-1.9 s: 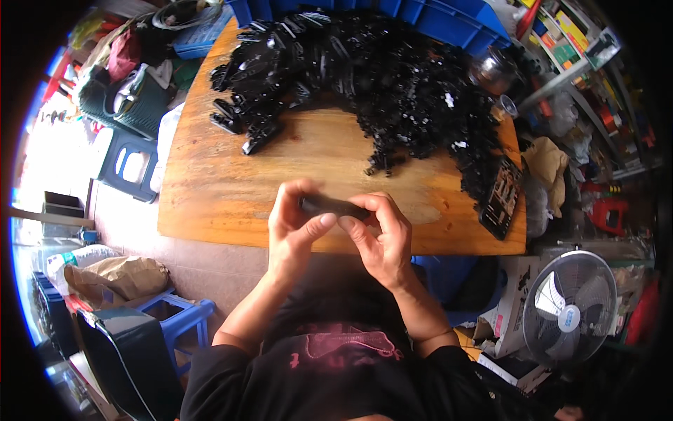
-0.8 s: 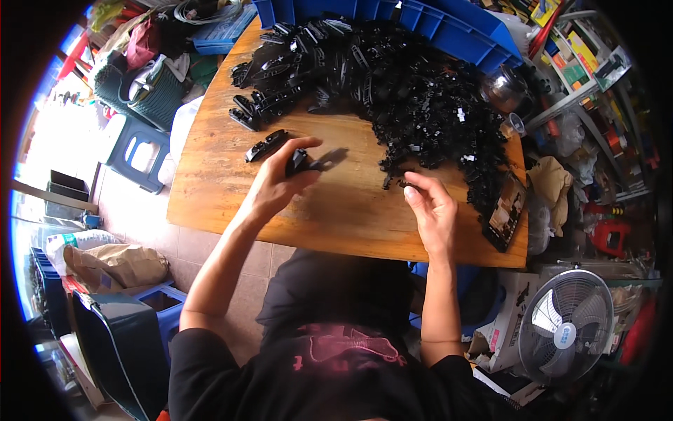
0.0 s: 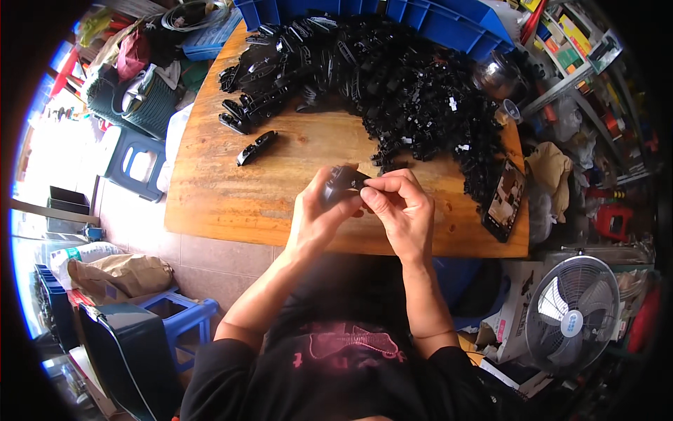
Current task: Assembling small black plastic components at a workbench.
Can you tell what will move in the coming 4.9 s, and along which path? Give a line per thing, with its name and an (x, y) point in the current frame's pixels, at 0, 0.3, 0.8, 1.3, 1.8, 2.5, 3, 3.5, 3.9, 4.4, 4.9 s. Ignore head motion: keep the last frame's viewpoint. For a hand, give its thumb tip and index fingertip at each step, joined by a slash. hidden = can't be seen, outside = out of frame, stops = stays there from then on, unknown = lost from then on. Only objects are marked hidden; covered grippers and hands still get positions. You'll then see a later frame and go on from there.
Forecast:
black oblong plastic shell: (334, 185) (326, 192) (239, 156) (291, 174) (336, 179) (347, 192) (340, 207) (251, 149) hidden hidden hidden
black oblong plastic shell: (355, 181) (346, 189) (248, 158) (300, 174) hidden hidden hidden hidden hidden hidden hidden
black oblong plastic shell: (257, 147) (257, 147) (257, 147) (316, 166) (367, 174) (370, 184) (361, 197) (258, 126) hidden hidden hidden
black oblong plastic shell: hidden hidden hidden hidden hidden hidden hidden hidden hidden (251, 154) (338, 182)
small black plastic insert: hidden hidden hidden (396, 181) (390, 195) (373, 199) hidden hidden hidden hidden hidden
left hand: (362, 198)/(352, 169) (353, 196)/(346, 181) (272, 151)/(257, 133) (308, 189)/(299, 166) (372, 202)/(359, 168) (362, 217)/(365, 177) (360, 220)/(355, 186) (261, 115)/(268, 103) outside (249, 158)/(249, 144) (335, 199)/(345, 172)
right hand: (367, 191)/(368, 185) (351, 204)/(360, 196) (404, 167)/(402, 153) (401, 192)/(408, 186) (386, 206)/(389, 186) (381, 206)/(382, 200) (373, 205)/(380, 179) (418, 169)/(419, 157) (415, 184)/(414, 176) (388, 186)/(385, 175) (392, 195)/(397, 189)

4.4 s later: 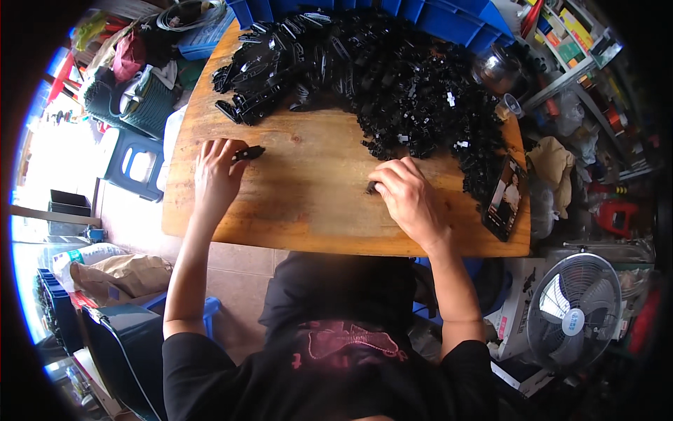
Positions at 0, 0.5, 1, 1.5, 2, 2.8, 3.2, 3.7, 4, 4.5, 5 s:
black oblong plastic shell: (245, 155) (332, 182) (356, 187) (353, 203) (306, 105) (303, 156) (322, 166) (317, 175) (320, 176) (341, 193) (299, 137)
black oblong plastic shell: hidden hidden hidden hidden hidden (337, 169) (360, 177) (359, 177) (361, 184) (362, 187) (314, 138)
small black plastic insert: hidden (400, 165) (400, 165) (400, 165) (411, 164) (393, 174) (355, 205) (357, 197) (355, 208) hidden hidden
left hand: (243, 159)/(243, 145) (329, 201)/(339, 172) (345, 218)/(360, 174) (355, 221)/(358, 187) (310, 117)/(320, 93) (324, 160)/(334, 153) (343, 182)/(351, 167) (343, 191)/(350, 173) (346, 193)/(351, 177) (357, 211)/(353, 184) (322, 158)/(321, 136)
right hand: (384, 186)/(381, 174) (387, 196)/(392, 189) (378, 201)/(377, 188) (362, 208)/(369, 192) (411, 171)/(411, 158) (411, 176)/(410, 169) (371, 205)/(370, 199) (365, 202)/(369, 185) (363, 212)/(368, 197) (362, 201)/(371, 190) (404, 178)/(404, 163)

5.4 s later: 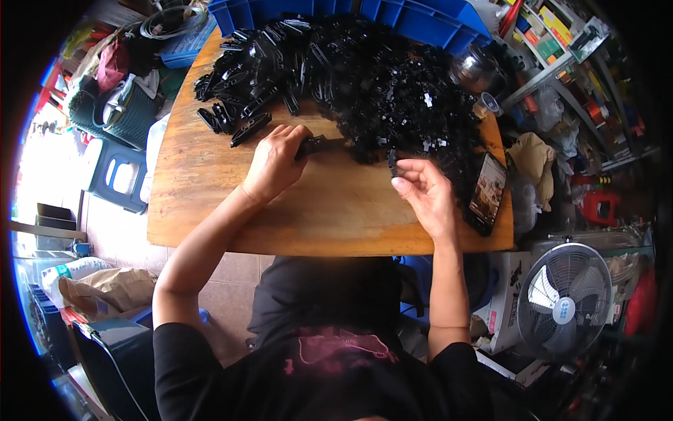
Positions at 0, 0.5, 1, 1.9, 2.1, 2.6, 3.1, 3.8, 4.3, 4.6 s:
black oblong plastic shell: (305, 147) (316, 178) (317, 186) (281, 149) (252, 16) hidden hidden hidden hidden hidden
black oblong plastic shell: (329, 143) (354, 186) (354, 184) (316, 150) outside hidden hidden hidden hidden hidden
black oblong plastic shell: (250, 129) (250, 129) (250, 129) (250, 129) (250, 129) (264, 128) (299, 172) (341, 206) (288, 105) (291, 119)
small black plastic insert: (393, 163) (368, 185) (346, 204) hidden hidden hidden hidden hidden hidden hidden
small black plastic insert: hidden hidden hidden hidden hidden (419, 165) (401, 182) hidden hidden hidden
small black plastic insert: hidden hidden hidden hidden hidden hidden hidden hidden (395, 155) (390, 169)
left hand: (307, 154)/(306, 134) (339, 201)/(343, 181) (335, 211)/(341, 182) (308, 162)/(310, 147) outside (258, 123)/(259, 113) (291, 167)/(304, 154) (341, 229)/(343, 196) (286, 113)/(294, 94) (286, 118)/(303, 104)
right hand: (397, 182)/(402, 169) (369, 196)/(368, 179) (354, 212)/(356, 200) (378, 178)/(385, 157) (422, 171)/(421, 160) (420, 169)/(421, 159) (401, 193)/(404, 179) (347, 208)/(358, 186) (392, 158)/(403, 147) (389, 176)/(399, 163)

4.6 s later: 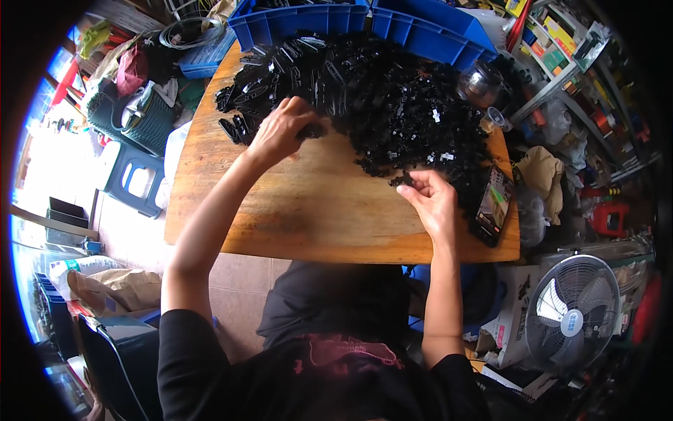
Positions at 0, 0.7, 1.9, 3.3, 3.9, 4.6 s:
black oblong plastic shell: (309, 131) (327, 196) (286, 137) (281, 127) hidden hidden
black oblong plastic shell: hidden (362, 197) (295, 134) (292, 134) hidden hidden
black oblong plastic shell: hidden (276, 126) (308, 147) (304, 128) hidden hidden
small black plastic insert: (401, 181) (362, 208) hidden hidden hidden hidden
left hand: (304, 130)/(320, 117) (358, 207)/(356, 201) (291, 151)/(295, 136) (301, 142)/(301, 129) (305, 88)/(298, 81) (334, 214)/(346, 182)
right hand: (400, 188)/(409, 176) (366, 211)/(368, 200) (393, 199)/(398, 191) (392, 162)/(389, 151) (402, 174)/(400, 165) (378, 200)/(379, 194)

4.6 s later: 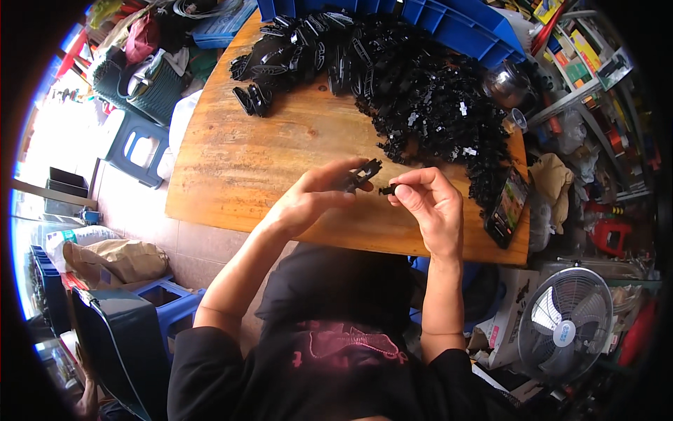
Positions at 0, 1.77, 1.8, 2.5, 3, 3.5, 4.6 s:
black oblong plastic shell: (362, 176) (246, 128) (247, 129) (326, 172) (333, 203) (339, 191) (332, 171)
black oblong plastic shell: (243, 100) hidden hidden (370, 182) (368, 193) (361, 186) (359, 184)
small black plastic insert: hidden (429, 179) (425, 179) (357, 200) hidden hidden hidden
left hand: (350, 197)/(364, 165) (240, 129)/(247, 113) (241, 128)/(249, 113) (347, 191)/(359, 185) (352, 217)/(349, 193) (347, 215)/(347, 190) (352, 193)/(360, 178)
right hand: (399, 187)/(401, 181) (437, 190)/(436, 182) (436, 190)/(435, 183) (368, 212)/(367, 205) (357, 201)/(371, 179) (360, 196)/(369, 174) (363, 197)/(372, 171)

